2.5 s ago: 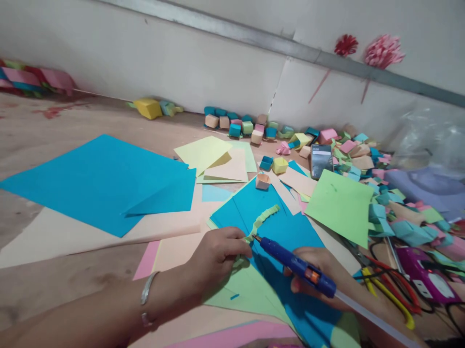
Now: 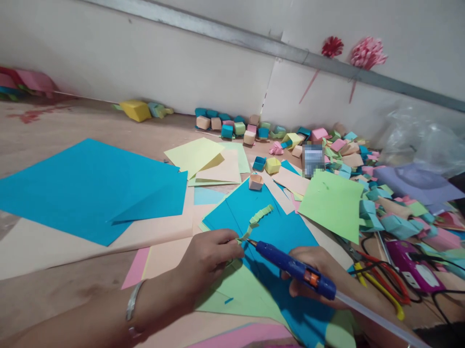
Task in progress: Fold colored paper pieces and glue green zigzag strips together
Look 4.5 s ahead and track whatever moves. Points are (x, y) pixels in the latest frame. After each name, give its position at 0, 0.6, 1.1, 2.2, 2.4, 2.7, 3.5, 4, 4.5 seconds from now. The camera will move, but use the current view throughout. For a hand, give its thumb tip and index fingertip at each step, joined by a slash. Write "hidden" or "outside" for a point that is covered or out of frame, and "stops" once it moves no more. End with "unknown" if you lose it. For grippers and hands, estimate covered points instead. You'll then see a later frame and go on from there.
blue hot glue gun: hidden (308, 251) (297, 211) (287, 234) (286, 233) (284, 234) (279, 232) (276, 238) (279, 226)
green zigzag paper strip: (240, 246) (242, 246) (245, 251) (259, 255) (263, 255) (264, 258) (260, 264) (255, 262) (254, 254)
left hand: (242, 254)/(241, 263) (244, 258)/(243, 266) (237, 256)/(253, 274) (246, 262)/(253, 265) (249, 263)/(254, 267) (250, 267)/(256, 271) (253, 269)/(249, 280) (252, 267)/(258, 259) (250, 259)/(247, 260)

